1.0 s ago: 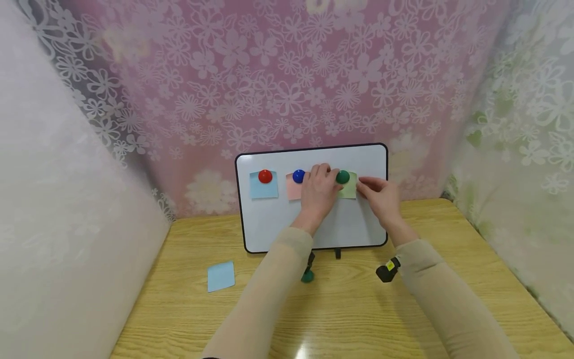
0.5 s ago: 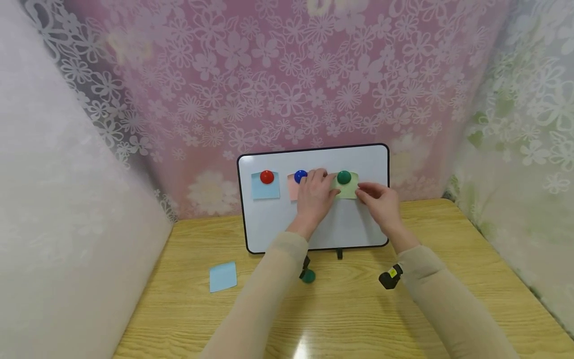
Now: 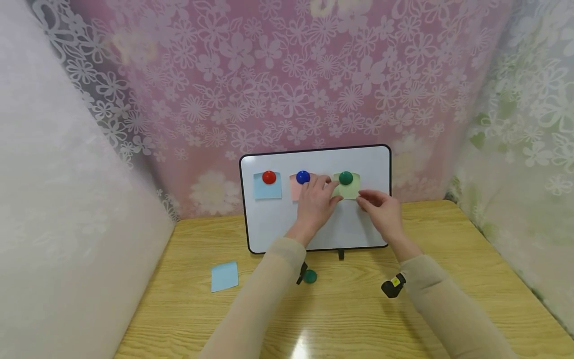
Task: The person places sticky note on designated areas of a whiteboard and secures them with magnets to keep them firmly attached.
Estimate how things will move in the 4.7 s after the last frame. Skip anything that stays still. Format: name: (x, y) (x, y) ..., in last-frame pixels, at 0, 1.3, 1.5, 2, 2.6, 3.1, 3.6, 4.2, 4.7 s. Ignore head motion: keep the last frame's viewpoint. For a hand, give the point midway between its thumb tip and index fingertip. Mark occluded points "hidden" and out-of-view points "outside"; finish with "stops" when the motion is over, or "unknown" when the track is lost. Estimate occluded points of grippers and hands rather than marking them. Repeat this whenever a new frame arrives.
left hand: (346, 189) (327, 238) (325, 245) (315, 256) (283, 254) (246, 261) (222, 266) (220, 270) (219, 270)
right hand: (363, 195) (341, 235) (339, 241) (333, 251) (324, 262) (313, 270) (311, 274) (313, 278) (313, 279)

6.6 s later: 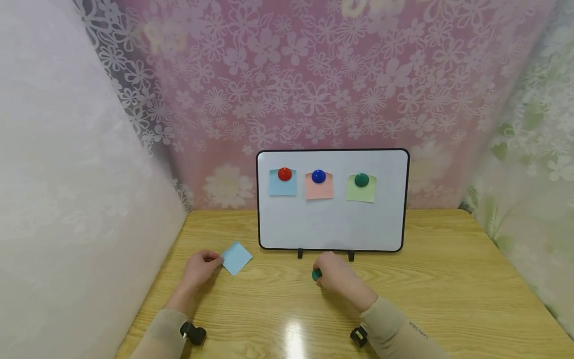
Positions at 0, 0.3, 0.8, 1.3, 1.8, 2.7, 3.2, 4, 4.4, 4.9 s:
light blue sticky note: (236, 258) (235, 257) (229, 262) (227, 260) (232, 259) (255, 257) (272, 258) (292, 247) (298, 242) (297, 234)
round green magnet: (317, 274) (317, 275) (318, 274) (316, 271) (316, 268) (323, 261) (321, 257) (317, 242) (311, 235) (305, 226)
left hand: (228, 258) (225, 258) (224, 255) (223, 250) (227, 249) (251, 248) (269, 247) (289, 235) (296, 230) (297, 222)
right hand: (322, 280) (321, 279) (321, 276) (319, 272) (318, 268) (325, 263) (324, 259) (320, 243) (315, 236) (309, 226)

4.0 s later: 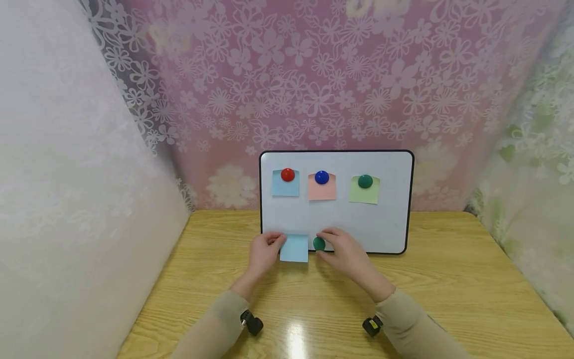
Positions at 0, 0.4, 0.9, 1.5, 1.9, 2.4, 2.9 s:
light blue sticky note: (294, 248) (301, 244) (300, 236) (296, 231) stops
round green magnet: (319, 243) (314, 237) (308, 228) (302, 222) (300, 220) stops
left hand: (292, 236) (299, 231) (299, 223) (296, 218) stops
right hand: (322, 244) (318, 237) (312, 227) (306, 222) stops

